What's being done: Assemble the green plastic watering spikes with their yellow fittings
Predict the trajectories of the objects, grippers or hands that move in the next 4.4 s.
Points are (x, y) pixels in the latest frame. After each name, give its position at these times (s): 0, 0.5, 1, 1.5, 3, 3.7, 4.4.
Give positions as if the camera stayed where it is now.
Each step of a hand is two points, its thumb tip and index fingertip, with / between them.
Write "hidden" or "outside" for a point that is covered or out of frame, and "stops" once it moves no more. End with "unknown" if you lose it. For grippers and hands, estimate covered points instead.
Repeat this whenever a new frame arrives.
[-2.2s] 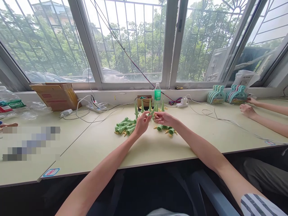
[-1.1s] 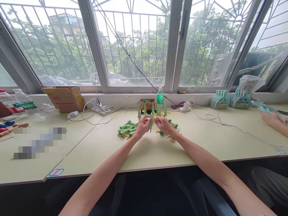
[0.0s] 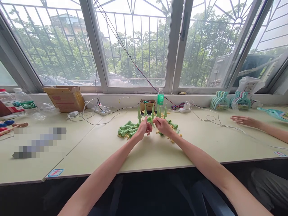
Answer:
left hand: (148, 115)/(150, 128) (150, 118)/(154, 127) (155, 123)/(155, 123) (153, 119)/(152, 119) (157, 125)/(153, 122) (149, 117)/(152, 128) (152, 119)/(156, 126)

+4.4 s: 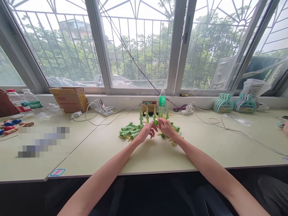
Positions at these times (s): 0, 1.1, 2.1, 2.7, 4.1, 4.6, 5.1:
left hand: (154, 120)/(158, 128) (157, 125)/(157, 120) (152, 119)/(154, 124) (155, 121)/(155, 123) (156, 124)/(156, 120) (152, 118)/(152, 121) (153, 119)/(154, 128)

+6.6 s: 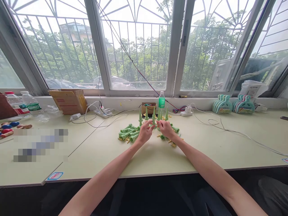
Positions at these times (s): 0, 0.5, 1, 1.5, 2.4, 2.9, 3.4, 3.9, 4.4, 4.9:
green plastic watering spike: (154, 122) (154, 123) (154, 125) (154, 124) (154, 129) (153, 131) stops
right hand: (157, 121)/(160, 128) (158, 120)/(160, 127) (157, 122)/(160, 128) (157, 122)/(161, 128) (156, 121)/(158, 129) (154, 123)/(157, 130) stops

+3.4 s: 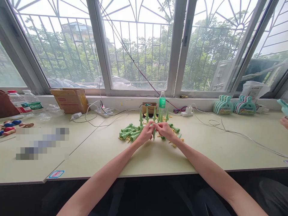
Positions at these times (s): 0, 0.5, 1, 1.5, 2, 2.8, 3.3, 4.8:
green plastic watering spike: (154, 133) (153, 132) (155, 133) (155, 133) (154, 129) (152, 126) (153, 129) (154, 128)
right hand: (153, 124)/(158, 132) (153, 125)/(157, 132) (152, 125)/(158, 131) (153, 124)/(159, 130) (155, 122)/(161, 129) (155, 122)/(159, 129) (156, 122)/(157, 123) (155, 124)/(157, 126)

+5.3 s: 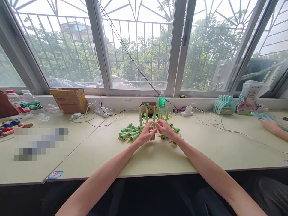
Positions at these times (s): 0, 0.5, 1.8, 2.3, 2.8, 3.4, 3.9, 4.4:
green plastic watering spike: (153, 128) (154, 128) (148, 128) (151, 132) (151, 133) (152, 135) (152, 136) (152, 140)
left hand: (159, 129)/(157, 125) (159, 129)/(158, 124) (150, 120)/(149, 119) (151, 121)/(150, 121) (152, 122)/(151, 121) (151, 124)/(151, 125) (150, 127)/(150, 126) (150, 129)/(150, 130)
right hand: (154, 124)/(156, 126) (154, 124)/(156, 126) (155, 124)/(154, 127) (154, 133)/(150, 135) (154, 133)/(152, 135) (153, 134)/(152, 135) (154, 133)/(153, 135) (155, 131)/(155, 134)

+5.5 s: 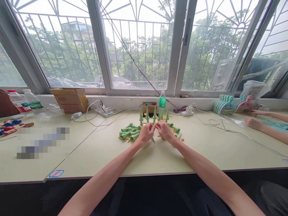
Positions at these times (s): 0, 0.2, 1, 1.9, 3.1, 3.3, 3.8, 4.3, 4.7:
left hand: (155, 125)/(154, 130) (154, 125)/(154, 130) (152, 125)/(151, 130) (152, 131)/(152, 128) stops

